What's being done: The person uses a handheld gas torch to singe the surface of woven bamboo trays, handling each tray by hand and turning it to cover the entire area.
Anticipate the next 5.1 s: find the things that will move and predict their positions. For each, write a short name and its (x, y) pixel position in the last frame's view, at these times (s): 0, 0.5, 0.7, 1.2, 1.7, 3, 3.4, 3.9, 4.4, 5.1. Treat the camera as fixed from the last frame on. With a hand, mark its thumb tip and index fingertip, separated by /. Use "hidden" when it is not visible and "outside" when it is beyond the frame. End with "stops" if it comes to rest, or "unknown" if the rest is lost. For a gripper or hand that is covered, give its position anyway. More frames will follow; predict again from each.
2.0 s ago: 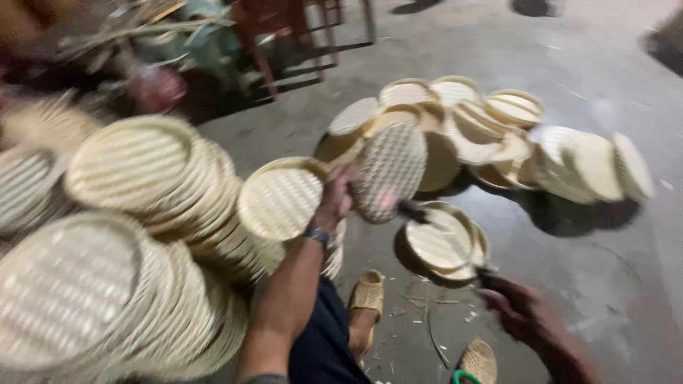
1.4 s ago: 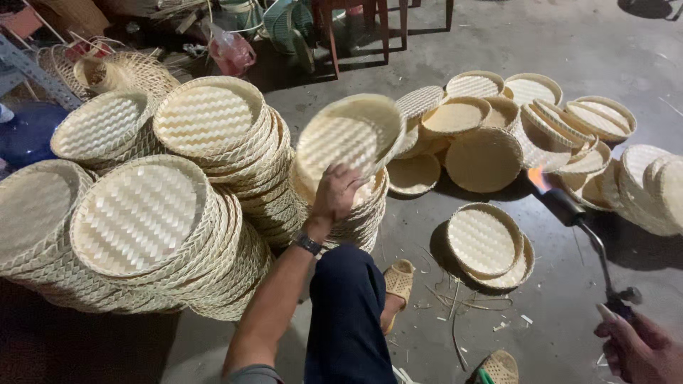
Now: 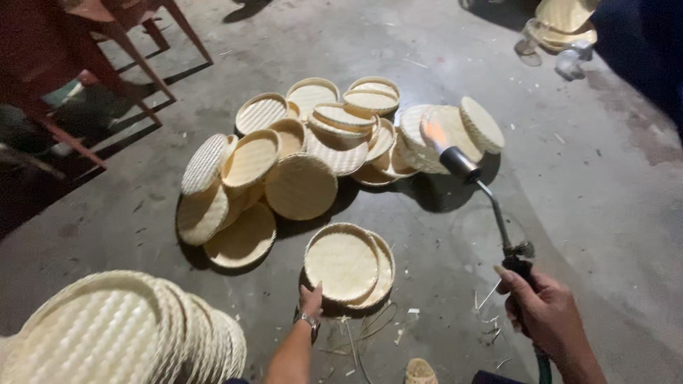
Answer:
gas torch with green hose: (499, 219) (468, 219) (443, 226) (410, 219) (339, 270) (367, 227) (365, 219) (325, 217) (342, 222) (407, 179)
round woven bamboo tray: (341, 262) (347, 268) (337, 251) (239, 156) (193, 185) (234, 212) (246, 214) (263, 216) (269, 215) (309, 222)
left hand: (325, 273)/(309, 277) (333, 283)/(328, 289) (324, 275)/(325, 282) (227, 208)/(229, 224) (191, 234)/(199, 247) (199, 239)/(201, 251) (207, 236)/(207, 245) (222, 234)/(218, 247) (229, 238)/(230, 247) (296, 293)/(293, 282)
right hand: (507, 273)/(503, 291) (483, 273)/(486, 291) (457, 270)/(466, 292) (437, 280)/(431, 273) (375, 320)/(371, 298) (397, 275)/(399, 275) (390, 264)/(388, 260) (353, 266)/(358, 259) (367, 276)/(366, 267) (385, 230)/(392, 232)

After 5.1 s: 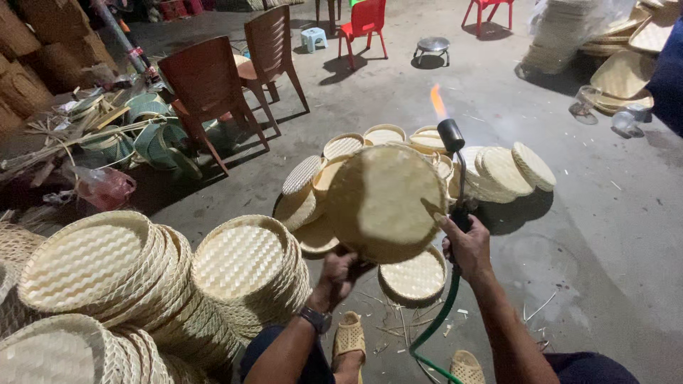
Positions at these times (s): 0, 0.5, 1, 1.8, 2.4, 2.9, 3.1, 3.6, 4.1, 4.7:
gas torch with green hose: (462, 181) (460, 202) (451, 213) (408, 246) (404, 252) (425, 231) (426, 226) (433, 225) (415, 206) (429, 228)
round woven bamboo tray: (386, 204) (415, 271) (382, 231) (307, 183) (309, 185) (312, 186) (318, 191) (327, 204) (342, 217) (361, 242)
left hand: (368, 262)/(366, 254) (348, 237)/(355, 233) (332, 232)/(337, 237) (277, 222)/(283, 219) (278, 221)/(282, 216) (278, 220)/(284, 218) (279, 219)/(285, 222) (281, 216)/(285, 221) (295, 219)/(299, 215) (334, 236)/(328, 220)
right hand: (443, 219)/(448, 223) (467, 255)/(468, 250) (471, 249)/(462, 257) (434, 288)/(433, 287) (438, 283)/(436, 288) (450, 261)/(446, 269) (454, 254)/(451, 263) (457, 250)/(458, 266) (440, 233)/(438, 246) (460, 261)/(466, 274)

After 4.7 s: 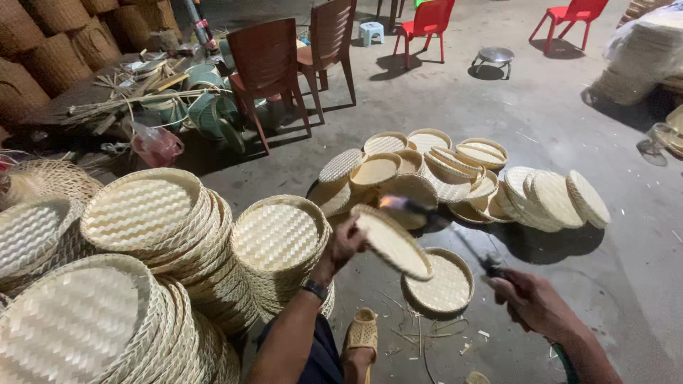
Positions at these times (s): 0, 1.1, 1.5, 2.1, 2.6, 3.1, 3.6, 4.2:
gas torch with green hose: (466, 242) (452, 250) (458, 239) (464, 221) (431, 246) (429, 272) (459, 253) (477, 254)
round woven bamboo tray: (392, 242) (387, 235) (384, 220) (384, 210) (380, 205) (352, 190) (344, 183) (356, 194)
left hand: (366, 231)/(361, 214) (355, 216)/(365, 219) (343, 216)/(353, 212) (335, 214)/(347, 208) (339, 216)/(348, 206) (311, 211)/(320, 202) (299, 208)/(305, 196) (304, 207)/(310, 199)
right hand: (495, 281)/(499, 297) (475, 292)/(469, 302) (481, 276)/(479, 295) (486, 258)/(479, 273) (458, 280)/(465, 299) (463, 311)/(464, 317) (486, 292)/(485, 304) (506, 290)/(503, 310)

